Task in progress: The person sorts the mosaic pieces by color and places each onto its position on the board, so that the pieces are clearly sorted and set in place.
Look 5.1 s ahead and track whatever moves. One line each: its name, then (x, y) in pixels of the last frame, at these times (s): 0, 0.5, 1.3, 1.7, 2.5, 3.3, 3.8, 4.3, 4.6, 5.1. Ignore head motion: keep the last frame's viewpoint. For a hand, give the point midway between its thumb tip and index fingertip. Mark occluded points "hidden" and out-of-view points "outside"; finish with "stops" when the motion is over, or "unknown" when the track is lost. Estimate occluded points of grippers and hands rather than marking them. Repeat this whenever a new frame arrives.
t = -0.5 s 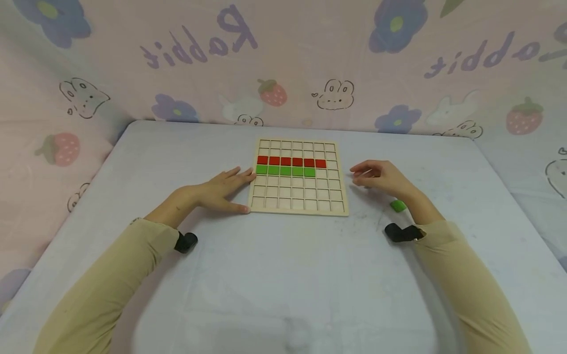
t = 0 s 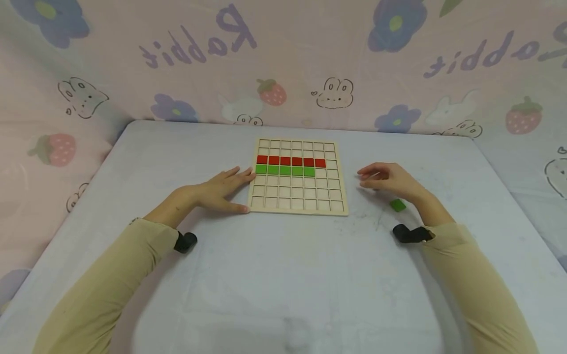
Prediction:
green square mosaic tile: (398, 206) (398, 206) (398, 206) (398, 206) (397, 205) (391, 198) (384, 193) (369, 186) (364, 184) (355, 177)
right hand: (364, 179) (375, 182) (392, 189) (397, 196) (399, 204) (395, 199) (388, 193) (372, 186) (367, 184) (357, 178)

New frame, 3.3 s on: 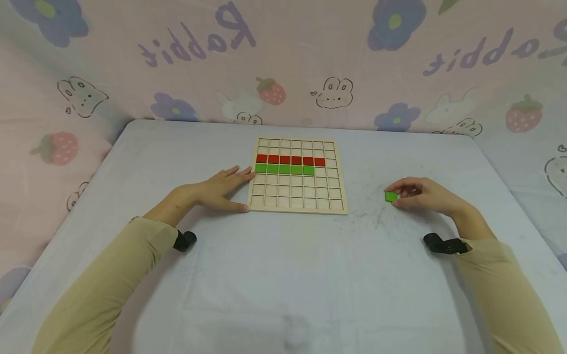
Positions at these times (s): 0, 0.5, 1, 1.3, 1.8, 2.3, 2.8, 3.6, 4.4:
green square mosaic tile: (391, 197) (383, 192) (369, 185) (363, 183) (354, 176) (342, 173) (332, 172) (325, 172) hidden
right hand: (395, 197) (388, 191) (372, 185) (366, 183) (357, 177) (346, 173) (336, 172) (329, 172) unknown

